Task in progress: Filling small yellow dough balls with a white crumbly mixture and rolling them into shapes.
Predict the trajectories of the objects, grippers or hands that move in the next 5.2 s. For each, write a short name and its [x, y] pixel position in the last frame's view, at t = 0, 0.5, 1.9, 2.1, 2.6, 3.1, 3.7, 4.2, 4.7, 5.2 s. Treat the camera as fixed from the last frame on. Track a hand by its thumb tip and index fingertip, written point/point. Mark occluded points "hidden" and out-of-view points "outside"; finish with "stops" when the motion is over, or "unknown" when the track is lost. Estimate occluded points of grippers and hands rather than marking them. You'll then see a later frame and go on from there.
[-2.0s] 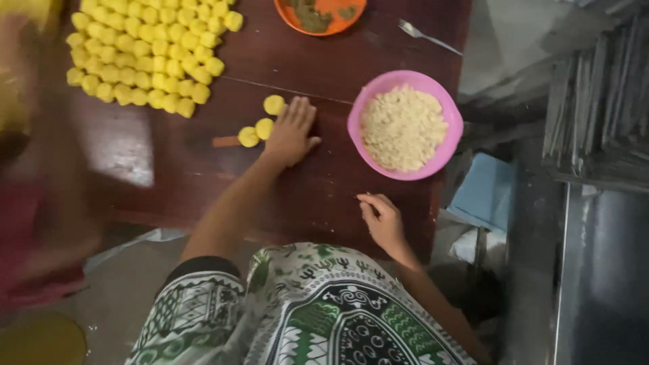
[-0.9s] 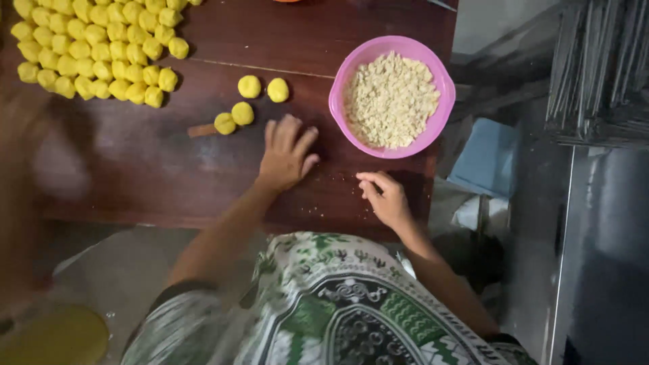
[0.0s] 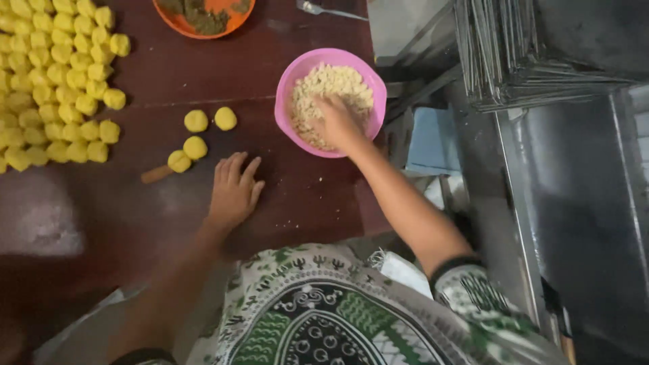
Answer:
yellow dough ball: [242, 192] [245, 175] [281, 150] [272, 187] [250, 211] [242, 200] [239, 159] [237, 122] stops
yellow dough ball: [110, 131] [110, 131] [110, 131] [110, 131] [110, 131] [110, 131] hidden hidden [208, 171] [276, 199]
left hand: [262, 184]/[257, 160] [245, 166]/[239, 159] [276, 164]/[272, 130] [265, 193]/[265, 174] [251, 218]/[241, 197] [241, 208]/[238, 204] [253, 141]/[248, 122] [122, 148]/[109, 129] [197, 178]/[195, 167] [278, 212]/[273, 187]
right hand: [312, 120]/[313, 94] [305, 114]/[304, 110] [291, 159]/[288, 135] [281, 187]/[277, 175] [263, 210]/[258, 198] [249, 201]/[250, 198] [299, 201]/[295, 193] [302, 200]/[299, 193] [278, 202]/[271, 183] [277, 201]/[275, 178]

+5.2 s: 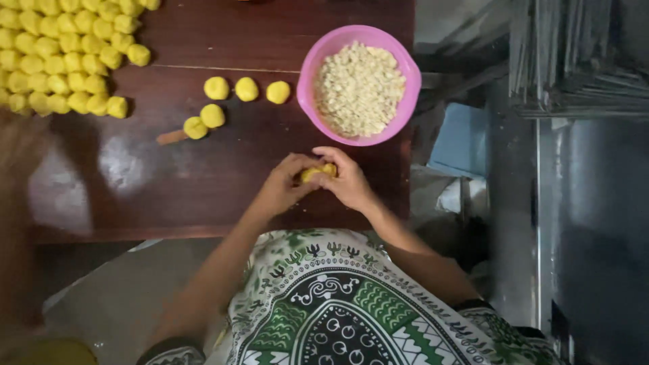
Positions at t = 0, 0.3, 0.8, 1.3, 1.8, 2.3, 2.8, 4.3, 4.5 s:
yellow dough ball: [311, 175] [263, 157] [267, 164] [263, 165] [249, 156] [292, 115] [366, 74] [284, 146] [274, 166]
yellow dough ball: [329, 169] [365, 169] [371, 168] [359, 170] stops
left hand: [316, 187]/[314, 162] [274, 166]/[261, 142] [277, 169]/[263, 150] [292, 133]/[281, 101] [249, 154]/[244, 133] [286, 116]/[289, 108] [351, 82]/[356, 71] [304, 157]/[292, 124] [290, 172]/[286, 146]
right hand: [313, 177]/[314, 154] [355, 177]/[364, 158] [371, 180]/[375, 165] [380, 176]/[383, 163] [330, 105]/[325, 100] [361, 92]/[359, 87] [371, 93]/[362, 67] [302, 150]/[300, 133] [299, 169]/[294, 153]

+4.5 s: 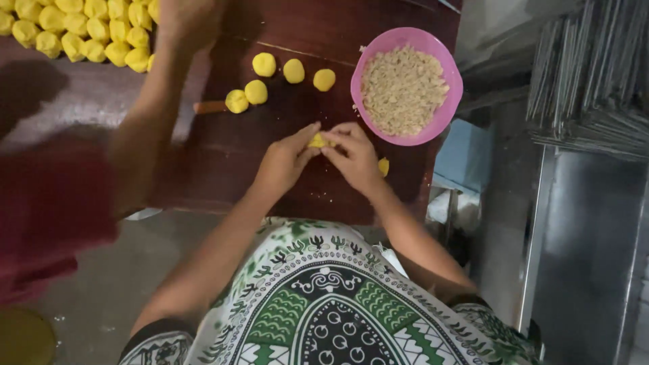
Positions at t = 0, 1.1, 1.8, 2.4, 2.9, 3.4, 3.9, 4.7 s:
yellow dough ball: [318, 141] [288, 152] [277, 84] [260, 84] stops
yellow dough ball: [383, 166] [383, 166] [380, 158] [280, 141] [254, 167] [261, 160] [267, 153] [284, 136]
left hand: [316, 151]/[317, 123] [286, 159]/[282, 156] [289, 109]/[296, 85] [280, 151]/[276, 133] [257, 162]/[253, 146] [263, 129]/[247, 99] [309, 110]/[303, 73] [287, 125]/[280, 122]
right hand: [325, 150]/[324, 132] [293, 155]/[292, 152] [376, 166]/[393, 147] [325, 169]/[321, 153] [333, 172]/[330, 161] [350, 166]/[348, 157] [394, 125]/[398, 110] [374, 95]/[371, 90]

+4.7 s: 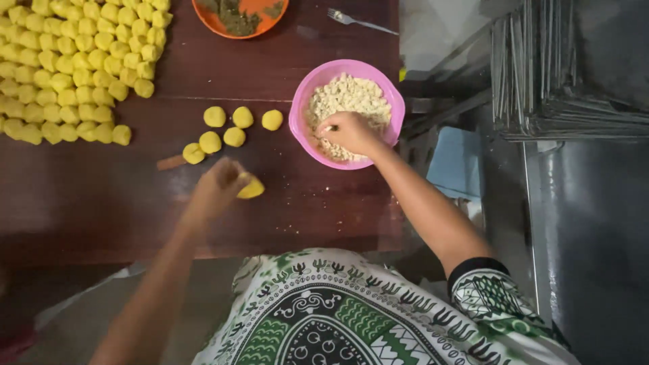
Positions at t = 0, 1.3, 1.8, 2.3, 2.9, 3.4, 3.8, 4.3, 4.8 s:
yellow dough ball: [249, 187] [330, 130] [303, 140] [266, 206] [257, 215] [251, 213] [249, 185] [247, 149] [247, 149]
yellow dough ball: hidden hidden hidden hidden hidden hidden [114, 94] [114, 94] [134, 100]
left hand: [247, 178]/[240, 176] [328, 123]/[333, 107] [295, 146]/[296, 125] [257, 219]/[253, 203] [249, 224]/[246, 217] [243, 223]/[241, 217] [250, 209]/[255, 194] [134, 100]/[123, 81] [122, 97]/[123, 90]
right hand: [324, 135]/[320, 131] [335, 128]/[333, 110] [305, 165]/[300, 130] [266, 215]/[260, 205] [259, 221]/[259, 214] [257, 223]/[252, 219] [288, 212]/[282, 205] stops

